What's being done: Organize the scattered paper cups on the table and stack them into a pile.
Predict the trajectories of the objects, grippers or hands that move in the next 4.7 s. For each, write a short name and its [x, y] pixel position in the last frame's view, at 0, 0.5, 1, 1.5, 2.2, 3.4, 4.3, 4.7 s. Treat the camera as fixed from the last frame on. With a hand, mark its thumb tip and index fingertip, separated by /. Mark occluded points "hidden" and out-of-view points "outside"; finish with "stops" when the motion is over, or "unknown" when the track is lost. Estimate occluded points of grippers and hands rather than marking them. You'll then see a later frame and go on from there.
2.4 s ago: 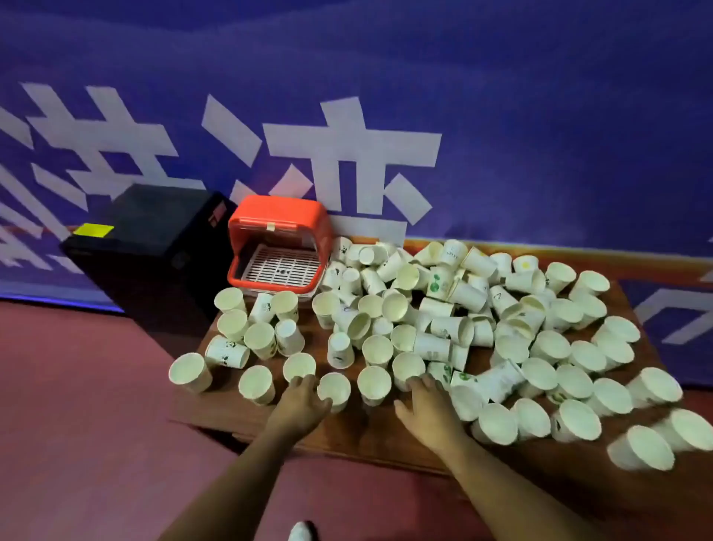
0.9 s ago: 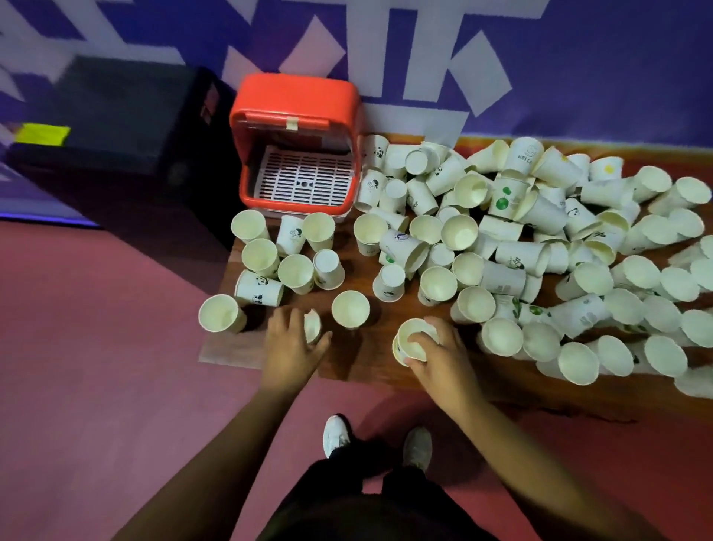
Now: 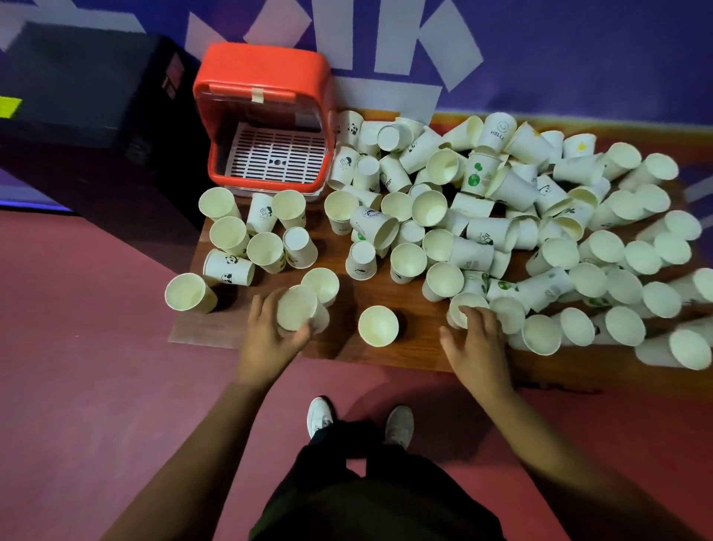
white paper cup: [301, 309] [386, 321] hidden hidden hidden hidden hidden hidden
white paper cup: [467, 310] [472, 311] [441, 307] [384, 320] hidden hidden hidden hidden
white paper cup: [320, 286] [320, 286] [320, 286] [324, 285] [376, 313] hidden hidden hidden
white paper cup: [442, 281] [442, 281] [442, 281] [442, 281] [444, 280] [395, 311] hidden hidden
white paper cup with blue logo: [361, 260] [361, 260] [361, 260] [361, 260] [361, 260] [361, 260] [366, 261] [355, 278]
left hand: [313, 323]/[292, 290] [390, 336]/[375, 302] [363, 311]/[336, 285] [339, 302]/[315, 267] [394, 337]/[380, 302] [348, 290]/[328, 270] [376, 264]/[362, 253] [357, 283]/[346, 263]
right hand: [442, 333]/[462, 312] [473, 341]/[475, 335] [434, 330]/[442, 327] [375, 345]/[389, 296] [429, 292]/[462, 271] [391, 335]/[406, 291] [395, 274]/[428, 243] [396, 292]/[424, 266]

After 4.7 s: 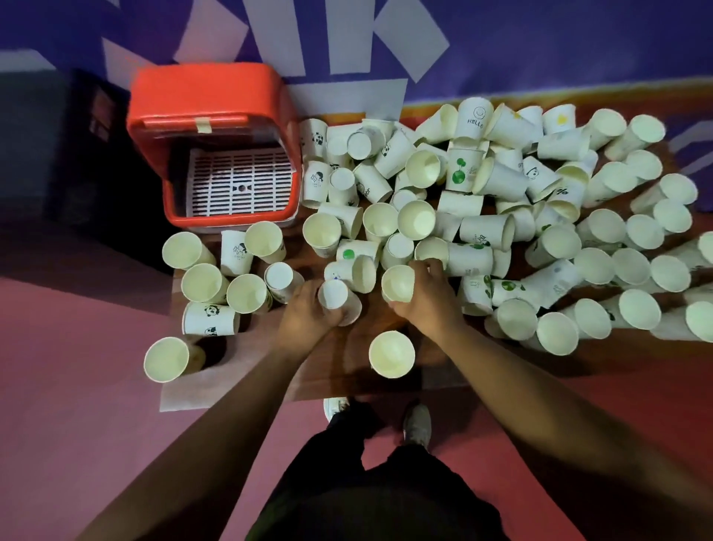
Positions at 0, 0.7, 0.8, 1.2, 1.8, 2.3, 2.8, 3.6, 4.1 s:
stack of white paper cups: [391, 354] [391, 354] [391, 354] [391, 354] [391, 354] [391, 354] [391, 354] [391, 354] [394, 339]
white paper cup: [399, 284] [392, 346] [391, 351] hidden hidden hidden hidden hidden hidden
white paper cup with blue logo: [339, 301] [311, 316] [312, 319] [349, 316] [396, 338] [378, 339] hidden hidden hidden
white paper cup with blue logo: [351, 273] [351, 273] [351, 273] [351, 273] [351, 273] [321, 267] [320, 270] [405, 342] [406, 342]
white paper cup: [513, 319] [513, 319] [513, 319] [513, 319] [513, 319] [513, 319] [513, 319] [499, 309] [489, 318]
left hand: [343, 311]/[325, 290] [312, 325]/[289, 319] [314, 331]/[290, 324] [336, 337]/[332, 315] [323, 274]/[297, 244] [326, 281]/[320, 246] [317, 292]/[312, 285] [393, 360]/[399, 331] [406, 368]/[402, 320]
right hand: [387, 309]/[411, 272] [393, 377]/[395, 318] [392, 382]/[391, 323] [392, 299]/[386, 287] [393, 355]/[394, 302] [364, 358]/[375, 311] [394, 324]/[413, 290] [490, 319]/[507, 281] [484, 336]/[506, 305]

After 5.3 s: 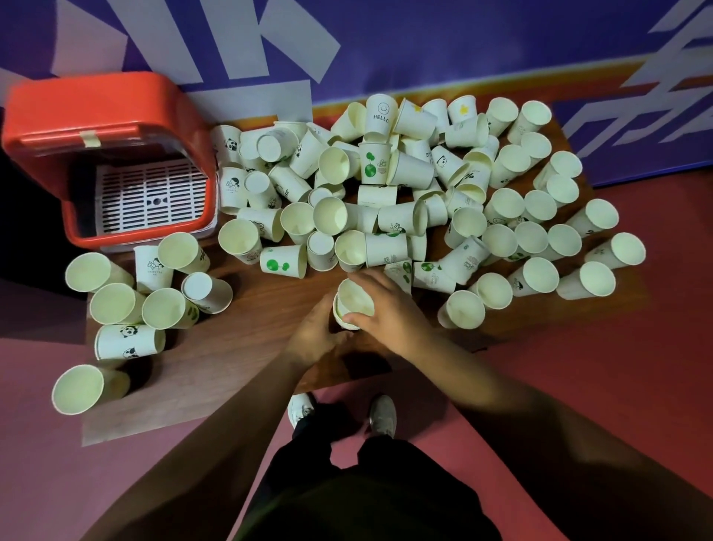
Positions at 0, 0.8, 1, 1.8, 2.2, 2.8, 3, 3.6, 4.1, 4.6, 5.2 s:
stack of white paper cups: [350, 310] [405, 302] [402, 305] [421, 325] [438, 324] [420, 328] [429, 327] [470, 317] [469, 315] [518, 308] [523, 306]
white paper cup with yellow print: [461, 310] [461, 310] [464, 309] [478, 302] hidden hidden hidden hidden hidden hidden hidden
white paper cup: [535, 277] [535, 277] [535, 277] [535, 277] [535, 277] [535, 277] [535, 277] [535, 277] [532, 284] [554, 289] hidden
left hand: [351, 335]/[347, 290] [412, 302]/[408, 287] [410, 300]/[403, 296] [431, 348]/[424, 309] [447, 344]/[439, 306] [441, 346]/[417, 312] [444, 349]/[430, 311] [484, 335]/[466, 301] [491, 328]/[469, 298] [528, 328]/[526, 290] [534, 321]/[528, 290]
right hand: [345, 317]/[350, 274] [455, 268]/[448, 277] [455, 333]/[467, 321] [485, 304]/[493, 307] [485, 295]/[485, 287] [497, 310]/[504, 308] [512, 296]/[527, 301] [525, 281]/[524, 274] [539, 295]/[539, 293] [574, 288]/[573, 293] [591, 303]/[588, 300]

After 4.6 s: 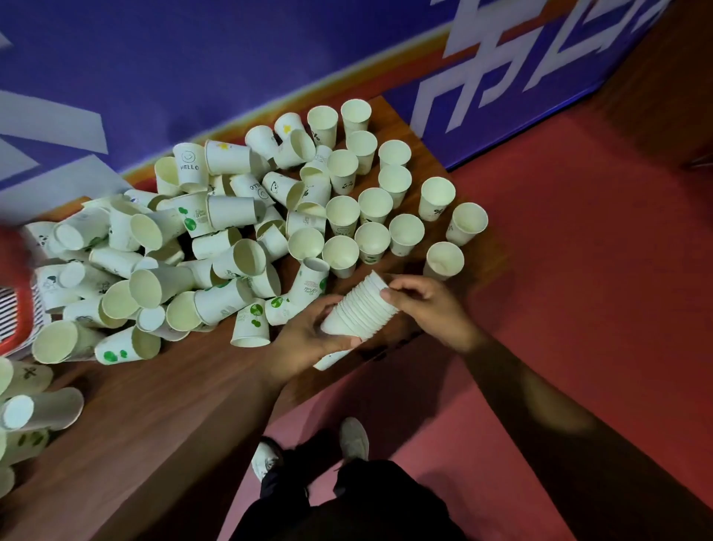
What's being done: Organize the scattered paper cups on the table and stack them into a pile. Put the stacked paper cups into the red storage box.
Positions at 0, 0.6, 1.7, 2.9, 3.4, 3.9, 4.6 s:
stack of white paper cups: [354, 321] [366, 314] [298, 294] [272, 331] [100, 408] outside outside
white paper cup: [340, 254] [340, 254] [344, 254] [308, 262] hidden hidden hidden
left hand: [356, 344]/[348, 304] [366, 333]/[358, 301] [294, 301]/[299, 286] [280, 355]/[262, 314] [123, 426]/[113, 376] outside outside
right hand: [380, 292]/[382, 296] [446, 285]/[444, 281] [358, 249]/[359, 244] [309, 256]/[311, 262] [108, 338]/[121, 315] outside outside

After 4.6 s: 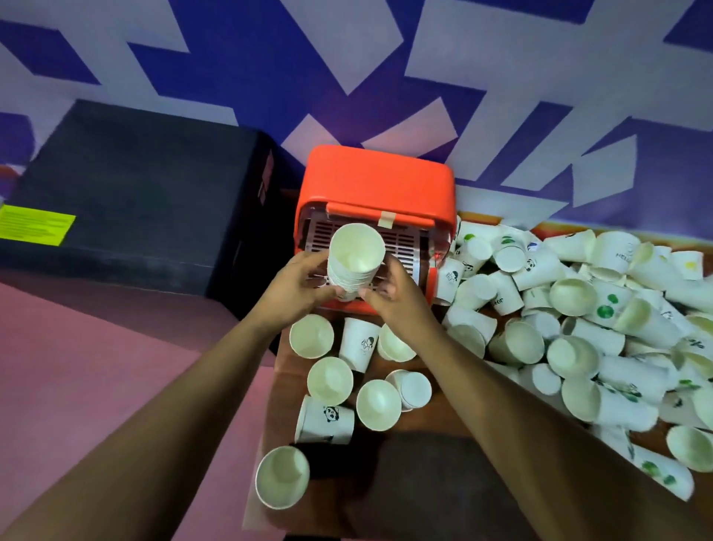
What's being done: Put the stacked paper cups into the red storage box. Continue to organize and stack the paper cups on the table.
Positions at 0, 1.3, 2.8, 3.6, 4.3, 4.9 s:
stack of white paper cups: [354, 259] [338, 234] [329, 231] stops
white paper cup: [282, 476] [282, 476] [284, 474] [370, 473] [398, 509] [398, 509]
white paper cup: [330, 380] [330, 380] [327, 374] [416, 458] [393, 488] hidden
paper cup with panda print: [325, 422] [325, 422] [325, 422] [325, 422] [323, 422] [339, 474]
left hand: [341, 291]/[344, 256] [330, 257]/[323, 235] [304, 516]/[296, 426] [376, 501]/[361, 441] [328, 441]/[299, 429] [347, 498]/[316, 461]
right hand: [355, 291]/[369, 252] [343, 261]/[349, 244] [328, 400]/[326, 385] [424, 489]/[432, 485] [388, 533]/[392, 455] [388, 420]/[389, 414]

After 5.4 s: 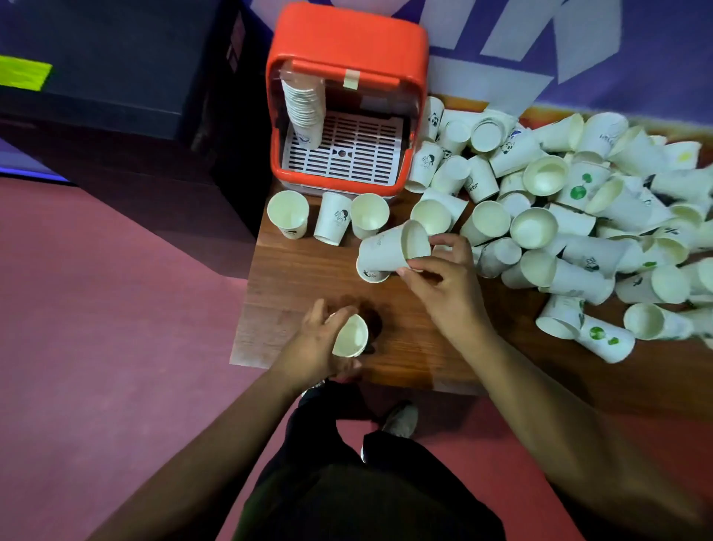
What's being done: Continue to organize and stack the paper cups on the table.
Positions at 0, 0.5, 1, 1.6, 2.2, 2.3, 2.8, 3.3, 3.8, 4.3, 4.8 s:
white paper cup: [349, 337] [355, 303] [365, 312] [365, 312] [365, 312] [365, 312] [365, 312] [363, 312] [356, 275] stops
white paper cup: [393, 248] [393, 277] [361, 301] hidden hidden hidden hidden hidden hidden hidden hidden
white paper cup: [289, 213] [289, 213] [289, 212] [289, 222] [362, 300] [364, 308] hidden hidden hidden hidden hidden
paper cup with cartoon print: [372, 269] [372, 269] [372, 269] [373, 258] [423, 252] [420, 262] [374, 283] [364, 309] hidden hidden hidden
white paper cup: [369, 215] [369, 215] [369, 215] [369, 215] [369, 215] [369, 215] [369, 215] [369, 215] [369, 215] [370, 216] [392, 205]
left hand: [363, 367]/[358, 310] [356, 331]/[347, 273] [307, 233]/[266, 199] [299, 232]/[277, 193] [371, 327]/[364, 280] [374, 335]/[366, 284] [371, 301]/[357, 247] [370, 339]/[374, 282] [363, 291]/[353, 243] [347, 212]/[328, 198] [330, 215]/[313, 192]
right hand: [403, 273]/[406, 267] [391, 298]/[408, 244] [354, 332]/[364, 277] [373, 269]/[380, 234] [437, 253]/[447, 244] [438, 262]/[440, 257] [411, 281]/[400, 283] [383, 337]/[380, 309] [387, 288]/[385, 271] [373, 235]/[373, 226] [399, 219]/[398, 216]

